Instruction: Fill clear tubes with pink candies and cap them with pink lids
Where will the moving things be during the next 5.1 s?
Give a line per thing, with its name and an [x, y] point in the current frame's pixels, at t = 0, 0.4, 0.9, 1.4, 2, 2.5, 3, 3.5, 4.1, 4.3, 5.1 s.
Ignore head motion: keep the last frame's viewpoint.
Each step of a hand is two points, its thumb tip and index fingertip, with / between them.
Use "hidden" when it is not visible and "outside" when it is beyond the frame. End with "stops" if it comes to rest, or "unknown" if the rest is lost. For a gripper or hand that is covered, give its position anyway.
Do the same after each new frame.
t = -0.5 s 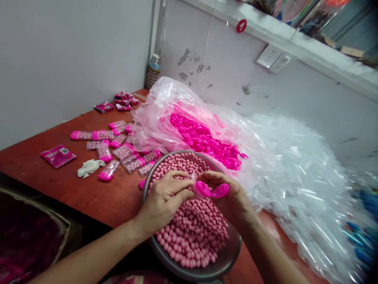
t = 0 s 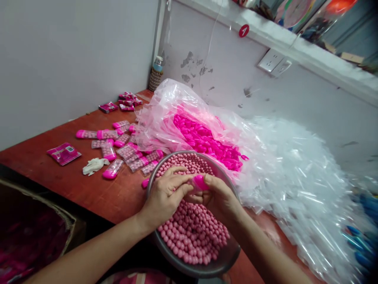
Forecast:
clear tube of pink candies: hidden [194, 183] [198, 182] [202, 188] [198, 182] [197, 178] [205, 182] [205, 183] [195, 189] [192, 177] [196, 188]
pink flip lid: hidden hidden hidden hidden hidden hidden [225, 165] [219, 178] [202, 188] [207, 174] [201, 181]
left hand: [192, 184]/[200, 176] [164, 140]/[159, 120] [191, 178]/[195, 167] [201, 186]/[208, 181] [197, 183]/[198, 177] [197, 181]/[200, 175] [200, 183]/[209, 179] [204, 185]/[211, 179] [197, 189]/[207, 186] [194, 172]/[200, 166] [195, 182]/[204, 177]
right hand: [204, 176]/[190, 175] [202, 180]/[201, 173] [196, 181]/[200, 179] [207, 195]/[204, 184] [213, 196]/[215, 192] [235, 164]/[229, 164] [235, 170]/[230, 164] [218, 181]/[214, 172] [202, 196]/[200, 190] [217, 189]/[209, 170] [209, 180]/[198, 182]

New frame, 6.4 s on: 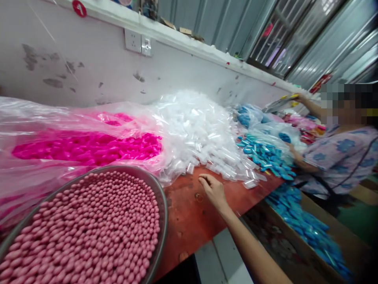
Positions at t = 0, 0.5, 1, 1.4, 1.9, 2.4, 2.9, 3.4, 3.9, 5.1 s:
bunch of clear plastic tubes: hidden hidden [219, 177] [209, 227] [220, 259] [234, 277] outside [203, 261] outside [192, 265]
right hand: [200, 178]/[198, 177] [216, 170]/[222, 162] [217, 175]/[217, 171] [203, 219]/[201, 217] [218, 269]/[216, 252] outside/[236, 271] outside/[239, 283] [228, 269]/[226, 269] outside [222, 227]/[218, 197]

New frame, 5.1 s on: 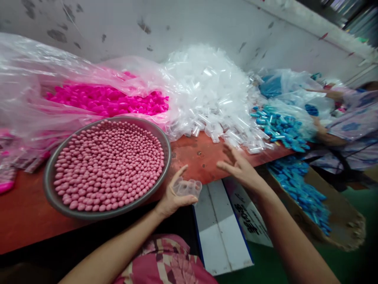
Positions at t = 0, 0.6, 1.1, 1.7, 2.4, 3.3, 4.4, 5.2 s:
bunch of clear plastic tubes: [188, 189] [198, 203] [162, 177] [130, 154] [105, 151] [99, 151] hidden hidden
clear tube of pink candies: hidden hidden hidden hidden hidden hidden [106, 148] [92, 141]
left hand: [198, 200]/[187, 167] [193, 195]/[186, 169] [193, 199]/[208, 207] [70, 175]/[64, 154] [81, 172]/[82, 160] [91, 141]/[100, 140] [101, 149]/[110, 138] [89, 145]/[96, 138]
right hand: [217, 167]/[218, 147] [196, 219]/[188, 188] unknown

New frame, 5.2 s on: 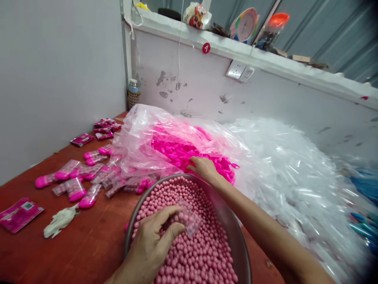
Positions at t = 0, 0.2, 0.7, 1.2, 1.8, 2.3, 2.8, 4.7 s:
clear tube of pink candies: [182, 216] [177, 211] [180, 219] [179, 221] [180, 221] [180, 221] [182, 225] [169, 216]
pink flip lid: hidden hidden [189, 203] [189, 222] [191, 206] [194, 211] [188, 210] [172, 206]
left hand: [180, 224]/[184, 211] [174, 216]/[175, 202] [179, 224]/[185, 212] [178, 225]/[184, 214] [179, 225]/[184, 214] [177, 224]/[183, 213] [181, 230]/[188, 217] [168, 217]/[170, 204]
right hand: [190, 166]/[190, 164] [195, 166]/[195, 165] [197, 218]/[188, 207] [199, 233]/[189, 218] [198, 219]/[191, 208] [202, 223]/[195, 210] [193, 224]/[186, 215] [170, 240]/[176, 193]

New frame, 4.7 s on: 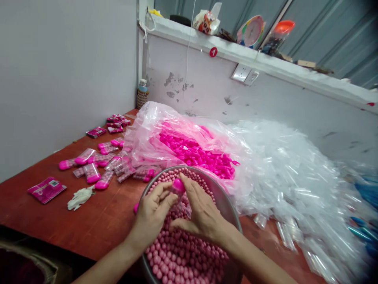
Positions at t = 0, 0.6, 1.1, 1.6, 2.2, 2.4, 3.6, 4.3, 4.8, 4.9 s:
clear tube of pink candies: hidden [193, 207] [197, 199] [201, 208] [187, 205] [184, 202] [182, 203] [181, 202] [177, 204] [175, 205]
left hand: [175, 193]/[176, 184] [126, 159]/[124, 149] [192, 206]/[197, 200] [199, 211]/[207, 209] [183, 208]/[192, 201] [181, 205]/[187, 194] [180, 204]/[188, 195] [177, 202]/[184, 195] [175, 204]/[183, 196] [175, 205]/[184, 199]
right hand: [175, 213]/[182, 174] [199, 209]/[199, 202] [201, 201]/[199, 193] [207, 212]/[201, 199] [195, 176]/[194, 180] [193, 148]/[190, 149] [189, 205]/[188, 197] [191, 205]/[187, 196] [185, 208]/[181, 201] [185, 209]/[180, 203]

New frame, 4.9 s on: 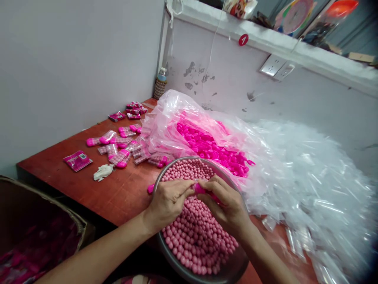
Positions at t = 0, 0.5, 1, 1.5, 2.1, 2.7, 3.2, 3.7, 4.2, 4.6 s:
clear tube of pink candies: [192, 189] [194, 187] [194, 194] [154, 148] hidden hidden hidden hidden hidden hidden
pink flip lid: [201, 189] [208, 187] [199, 192] [161, 145] hidden hidden hidden hidden hidden hidden
clear tube partly filled with candies: hidden hidden hidden [200, 184] [202, 182] [216, 177] [202, 177] [212, 176] [207, 174] [197, 176]
left hand: [191, 189]/[201, 185] [192, 186]/[198, 179] [189, 192]/[201, 187] [158, 150]/[157, 143] [190, 173]/[194, 165] [210, 187]/[209, 190] [197, 188]/[203, 185] [200, 182]/[205, 174] [194, 177]/[196, 171] [186, 171]/[190, 162]
right hand: [201, 194]/[197, 187] [217, 196]/[209, 181] [201, 193]/[190, 185] [206, 174]/[200, 164] [207, 187]/[201, 179] [218, 179]/[213, 177] [200, 182]/[199, 182] [211, 181]/[210, 170] [209, 179]/[204, 180] [194, 179]/[193, 180]

